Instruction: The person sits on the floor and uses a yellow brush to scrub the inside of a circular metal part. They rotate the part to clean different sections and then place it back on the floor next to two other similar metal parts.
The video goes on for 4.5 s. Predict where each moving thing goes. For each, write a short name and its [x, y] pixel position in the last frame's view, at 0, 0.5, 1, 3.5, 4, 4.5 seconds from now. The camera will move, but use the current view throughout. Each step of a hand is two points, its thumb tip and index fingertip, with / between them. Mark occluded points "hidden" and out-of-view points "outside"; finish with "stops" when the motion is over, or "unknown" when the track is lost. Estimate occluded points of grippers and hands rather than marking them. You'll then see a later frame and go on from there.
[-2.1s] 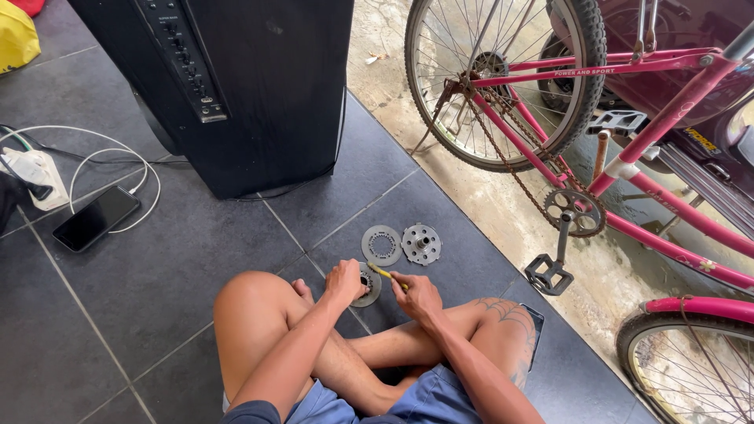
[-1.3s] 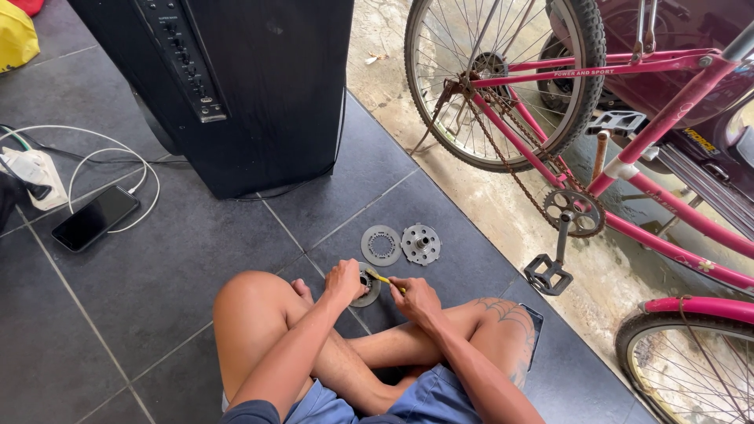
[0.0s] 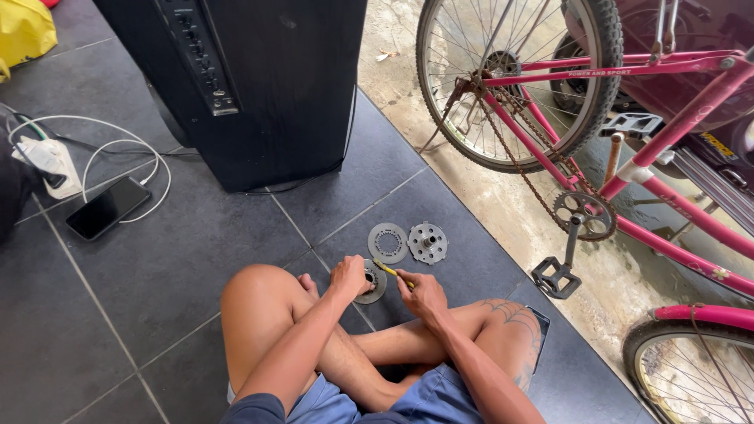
left hand: [372, 287]/[358, 275] [374, 286]/[359, 272] [346, 224]/[337, 218] unknown

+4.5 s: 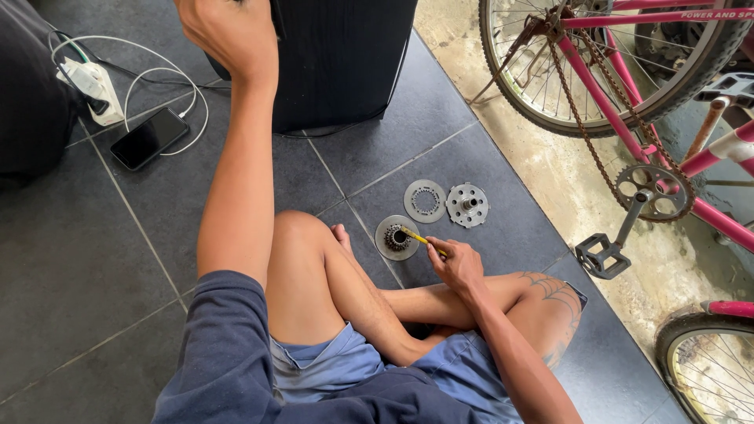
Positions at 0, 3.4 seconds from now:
left hand: outside/[233, 1] outside

